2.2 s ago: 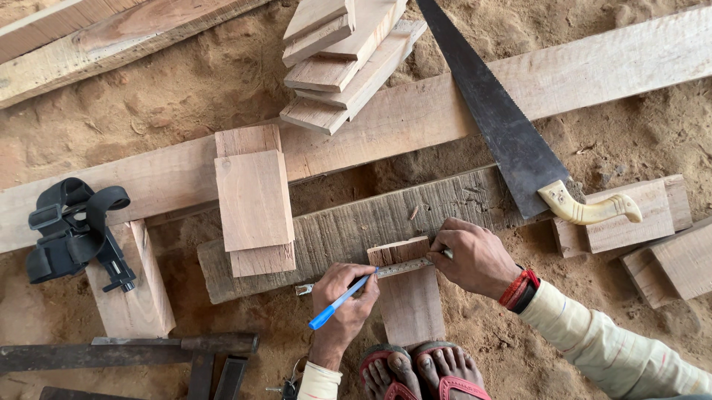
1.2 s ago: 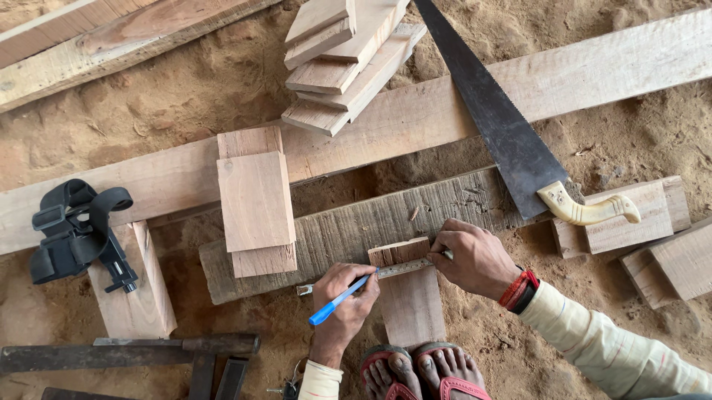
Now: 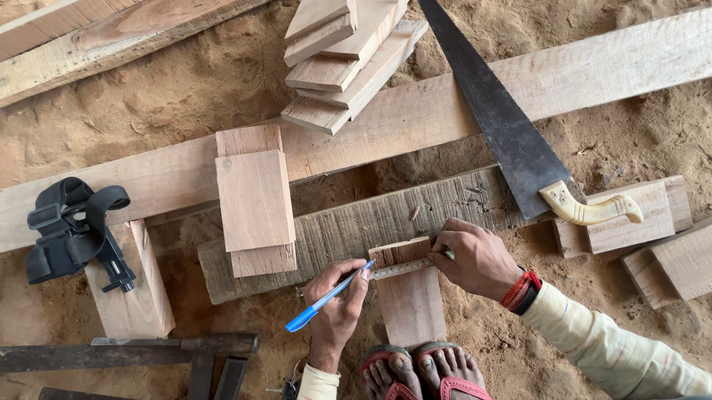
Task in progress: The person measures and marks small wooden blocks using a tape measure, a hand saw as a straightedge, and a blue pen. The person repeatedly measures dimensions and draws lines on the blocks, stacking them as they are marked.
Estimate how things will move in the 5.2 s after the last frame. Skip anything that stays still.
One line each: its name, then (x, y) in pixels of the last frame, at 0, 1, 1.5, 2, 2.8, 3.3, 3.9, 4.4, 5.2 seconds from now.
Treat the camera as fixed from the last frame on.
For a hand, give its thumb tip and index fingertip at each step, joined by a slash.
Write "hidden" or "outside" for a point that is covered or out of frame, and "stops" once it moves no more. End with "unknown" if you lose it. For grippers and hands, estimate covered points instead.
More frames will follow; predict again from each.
blue ballpoint pen: (329, 297) (333, 296) (333, 296) (340, 300) stops
left hand: (362, 272)/(362, 263) (367, 271)/(365, 263) (367, 271)/(366, 264) (372, 275)/(370, 265) (367, 276)/(366, 266) (369, 275)/(368, 265) (375, 276)/(376, 266) stops
right hand: (436, 259)/(442, 254) (435, 259)/(442, 255) (435, 258)/(443, 255) (435, 258)/(443, 254) (445, 257)/(447, 253) (445, 255)/(445, 250) (450, 252)/(441, 250) stops

